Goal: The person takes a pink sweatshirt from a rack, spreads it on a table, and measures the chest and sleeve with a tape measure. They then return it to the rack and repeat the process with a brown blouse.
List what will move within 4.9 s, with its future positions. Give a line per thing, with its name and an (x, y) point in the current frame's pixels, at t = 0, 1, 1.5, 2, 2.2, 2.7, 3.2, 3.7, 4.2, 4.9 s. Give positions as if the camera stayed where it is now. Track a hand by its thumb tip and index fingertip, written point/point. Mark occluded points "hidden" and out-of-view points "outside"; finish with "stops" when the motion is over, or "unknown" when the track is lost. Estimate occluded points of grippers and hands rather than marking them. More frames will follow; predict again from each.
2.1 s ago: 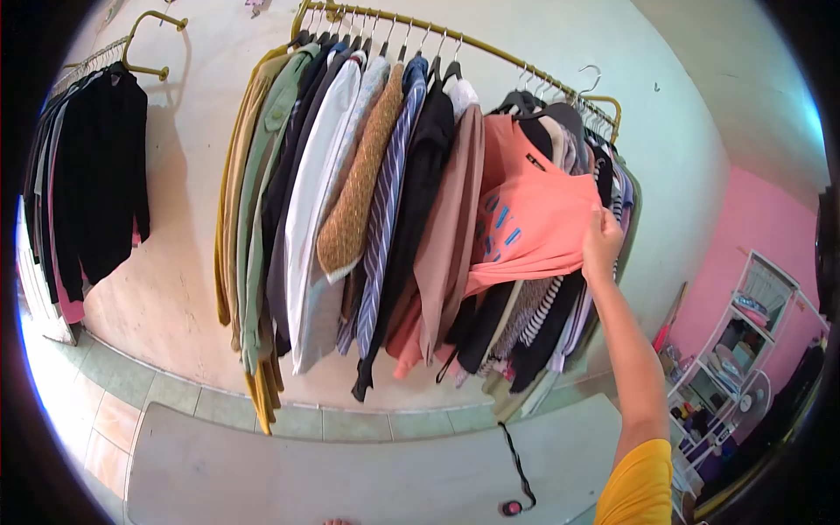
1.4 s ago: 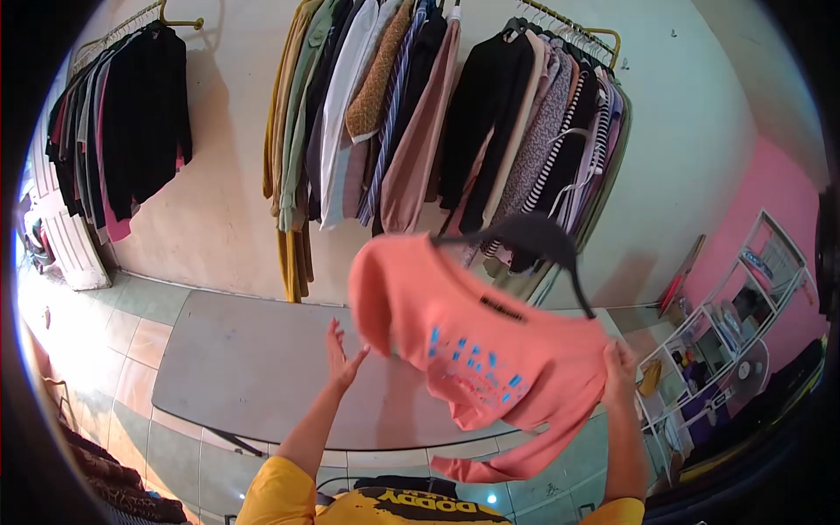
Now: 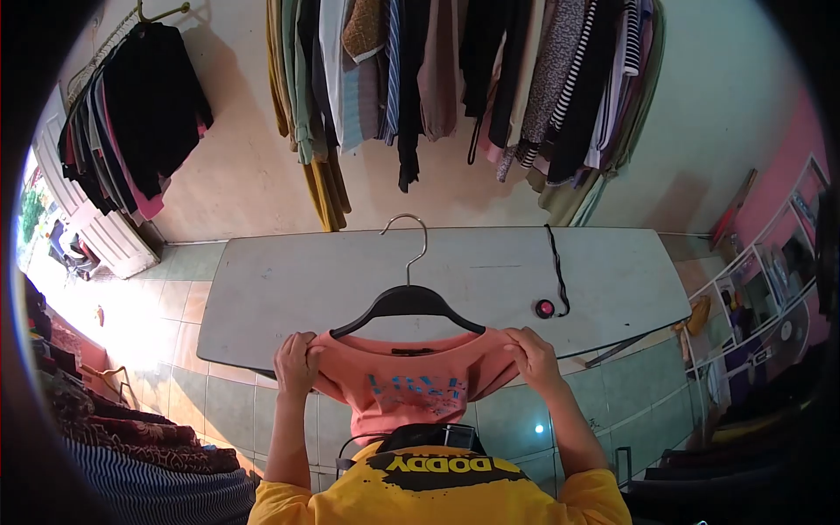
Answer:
pink printed sweatshirt on a black hanger: (413, 387) (423, 306) (428, 311) (428, 311) (428, 311) (429, 313) (429, 329) (430, 323) (432, 323) (428, 299)
round black and pink tape measure with lanyard: (543, 308) (543, 308) (560, 306) (617, 294) stops
left hand: (323, 342)/(312, 339) (379, 275)/(368, 256) (425, 325)/(408, 303) (425, 326)/(409, 303) (423, 326)/(408, 303) (422, 328)/(408, 305) (323, 372)/(305, 375) (244, 305)/(240, 307) (365, 293)/(351, 272) (343, 322)/(339, 315)
right hand: (508, 346)/(510, 333) (470, 241)/(474, 239) (551, 300)/(564, 286) (573, 307)/(580, 305) (530, 339)/(533, 340) (574, 293)/(584, 282) unknown

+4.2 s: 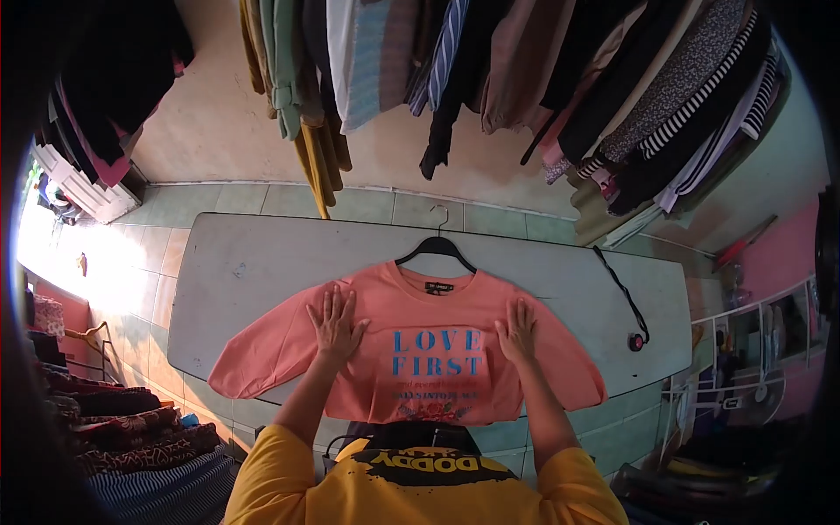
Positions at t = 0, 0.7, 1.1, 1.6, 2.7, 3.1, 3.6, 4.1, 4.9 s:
pink printed sweatshirt on a black hanger: (437, 352) (438, 327) (435, 331) (435, 336) (432, 345) (428, 345) (431, 338) stops
left hand: (363, 320)/(347, 290) (334, 359)/(329, 350) (331, 406)/(327, 404) (304, 404)/(301, 400) (296, 385)/(284, 369) (259, 335)/(246, 322) (339, 354)/(323, 327) (364, 299)/(345, 270) (341, 367)/(324, 341)
right hand: (499, 323)/(515, 300) (516, 355)/(527, 341) (506, 414)/(511, 416) (537, 412)/(536, 412) (547, 402)/(559, 387) (575, 368)/(590, 355) (527, 354)/(551, 336) (494, 306)/(508, 284) (521, 371)/(545, 352)

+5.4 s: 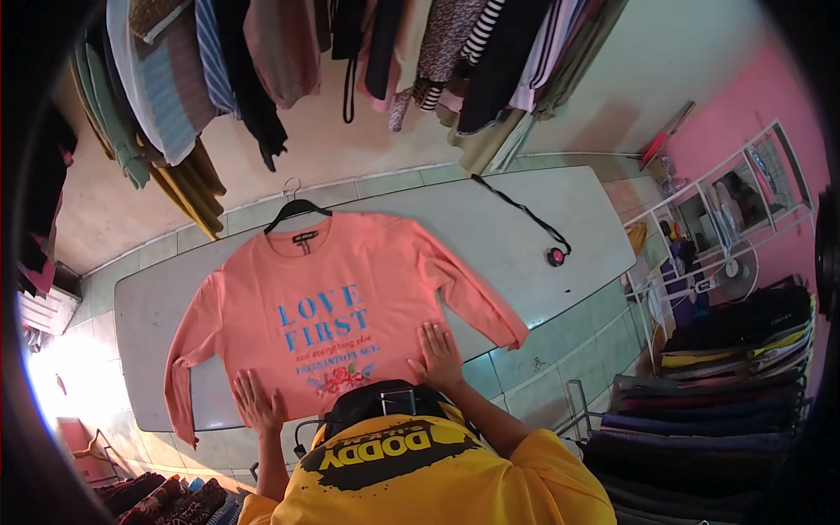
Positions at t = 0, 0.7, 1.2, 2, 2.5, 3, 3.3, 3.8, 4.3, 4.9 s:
round black and pink tape measure with lanyard: (555, 257) (555, 255) (555, 257) (555, 257) (556, 252) (482, 281) (380, 342) (380, 338) (385, 338) (531, 282)
right hand: (412, 359)/(423, 328) (541, 258)/(551, 242) (528, 315)/(530, 312) (567, 267)/(573, 267) (552, 249)/(557, 240) (468, 276)/(466, 274) (373, 336)/(373, 329) (374, 336)/(376, 326) (377, 336)/(376, 325) (523, 260)/(528, 259)

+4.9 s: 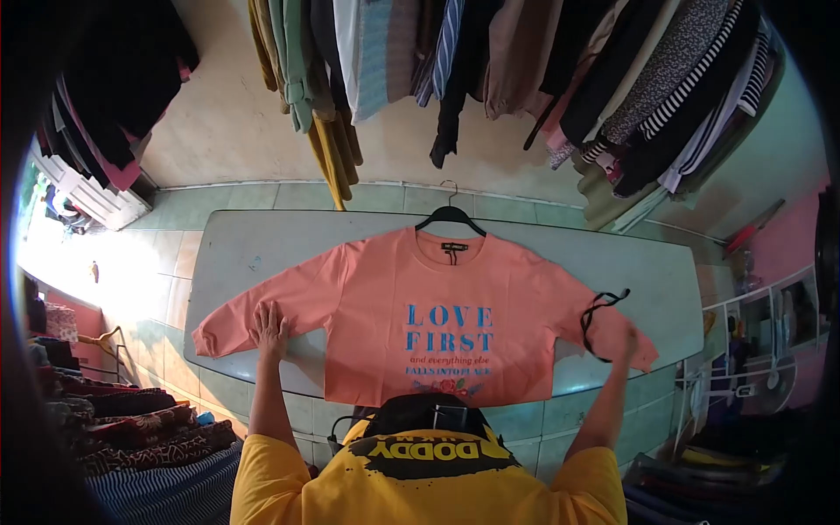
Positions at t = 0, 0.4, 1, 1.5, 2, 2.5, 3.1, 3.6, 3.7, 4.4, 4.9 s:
round black and pink tape measure with lanyard: (623, 344) (520, 316) (504, 298) (500, 303) (565, 265) (560, 268) (521, 257) (620, 382) (654, 402) (403, 356) (447, 357)
left hand: (287, 320)/(273, 302) (397, 318)/(401, 311) (349, 262)/(348, 267) (342, 247)/(339, 247) (341, 249)/(338, 250) (343, 247)/(338, 250) (391, 248)/(391, 248) (347, 324)/(336, 299) (334, 323)/(322, 298) (374, 353)/(376, 353) (323, 326)/(321, 323)
right hand: (625, 323)/(627, 323) (506, 316)/(509, 312) (493, 295)/(497, 294) (493, 300)/(497, 298) (556, 263)/(555, 263) (554, 266)/(554, 267) (506, 261)/(510, 250) (611, 371)/(624, 369) (647, 384)/(656, 390) (388, 359)/(400, 354) (437, 358)/(442, 354)

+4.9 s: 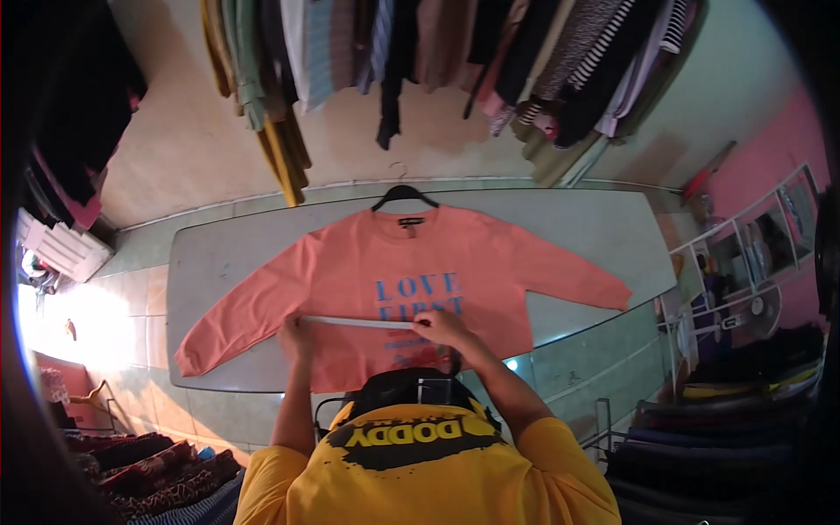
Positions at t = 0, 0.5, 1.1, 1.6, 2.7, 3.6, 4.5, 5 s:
round black and pink tape measure with lanyard: (425, 323) (538, 288) (536, 290) (512, 281) (578, 271) (515, 224) (510, 229) (555, 243)
left hand: (300, 317)/(298, 315) (298, 316)/(295, 316) (295, 316)/(292, 314) (344, 297)/(343, 297) (388, 289)/(365, 281) (443, 207)/(437, 207) (438, 210)/(433, 208) (484, 244)/(476, 220)
right hand: (415, 325)/(419, 322) (531, 289)/(530, 288) (530, 291)/(529, 291) (499, 285)/(502, 267) (578, 263)/(575, 268) (508, 221)/(509, 221) (504, 228)/(506, 228) (545, 242)/(553, 234)

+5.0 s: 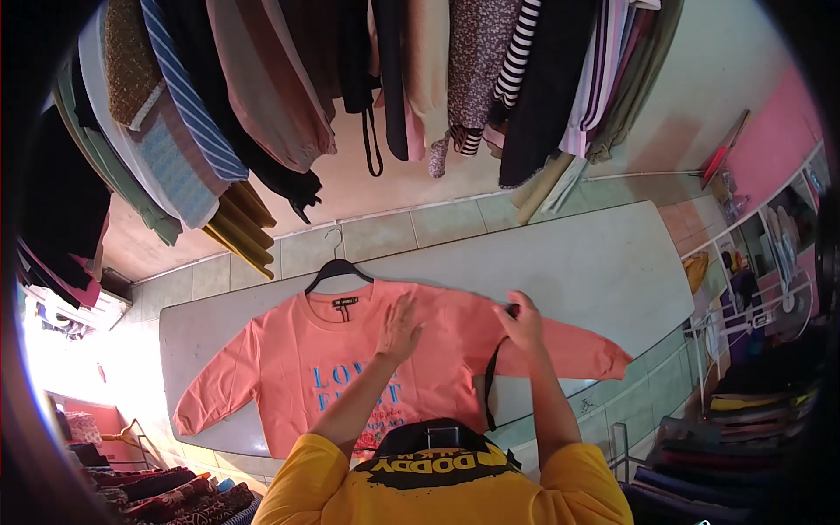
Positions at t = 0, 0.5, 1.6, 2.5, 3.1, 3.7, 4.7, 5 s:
round black and pink tape measure with lanyard: (513, 310) (545, 359) (486, 395) (490, 395) (546, 421) (603, 354) (559, 332) (597, 317)
left hand: (420, 322)/(408, 295) (451, 328)/(448, 305) (448, 289)/(445, 288) (433, 318)/(426, 295) (423, 371)/(415, 344) (477, 326)/(470, 296) (508, 319)/(506, 318) (434, 284)/(430, 282)
right hand: (498, 311)/(511, 297) (536, 360)/(537, 350) (480, 396)/(484, 379) (481, 395)/(496, 371) (536, 420)/(546, 406) (598, 353)/(610, 337) (554, 332)/(555, 323) (589, 318)/(590, 316)

